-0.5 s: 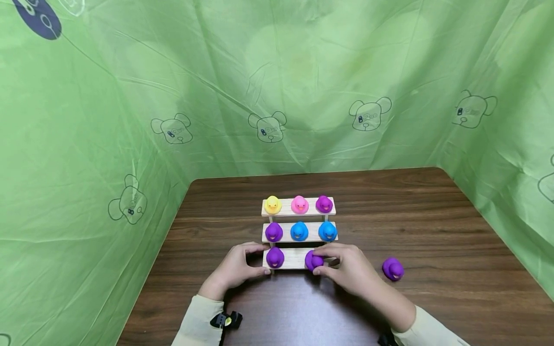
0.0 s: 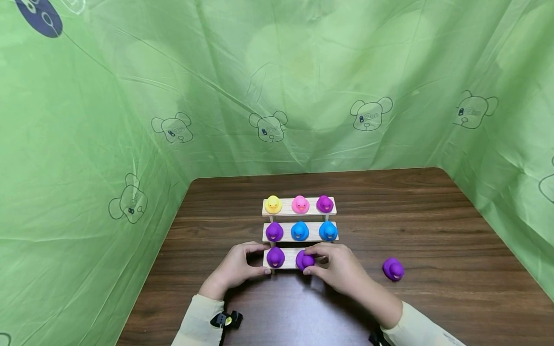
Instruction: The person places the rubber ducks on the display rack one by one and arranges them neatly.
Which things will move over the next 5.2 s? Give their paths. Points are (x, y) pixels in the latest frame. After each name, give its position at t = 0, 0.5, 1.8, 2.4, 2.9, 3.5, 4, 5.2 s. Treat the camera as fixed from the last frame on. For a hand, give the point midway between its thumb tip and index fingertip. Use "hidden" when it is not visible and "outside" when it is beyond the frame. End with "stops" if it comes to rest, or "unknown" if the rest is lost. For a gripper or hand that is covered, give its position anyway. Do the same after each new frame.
right hand: (303, 265) (298, 263) (296, 262) (297, 262) (306, 262) (333, 260) (364, 254) (392, 271)

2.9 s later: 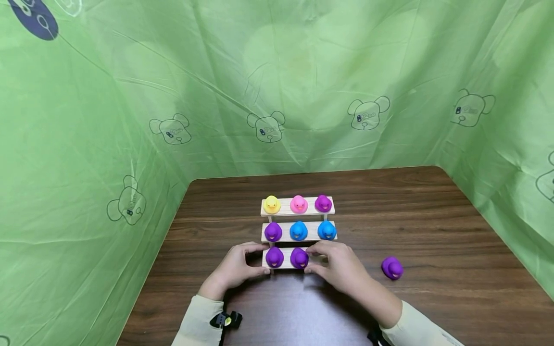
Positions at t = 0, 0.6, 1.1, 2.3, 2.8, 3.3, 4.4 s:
right hand: (305, 262) (332, 259) (363, 253) (391, 269) (391, 271) (391, 270) (382, 265)

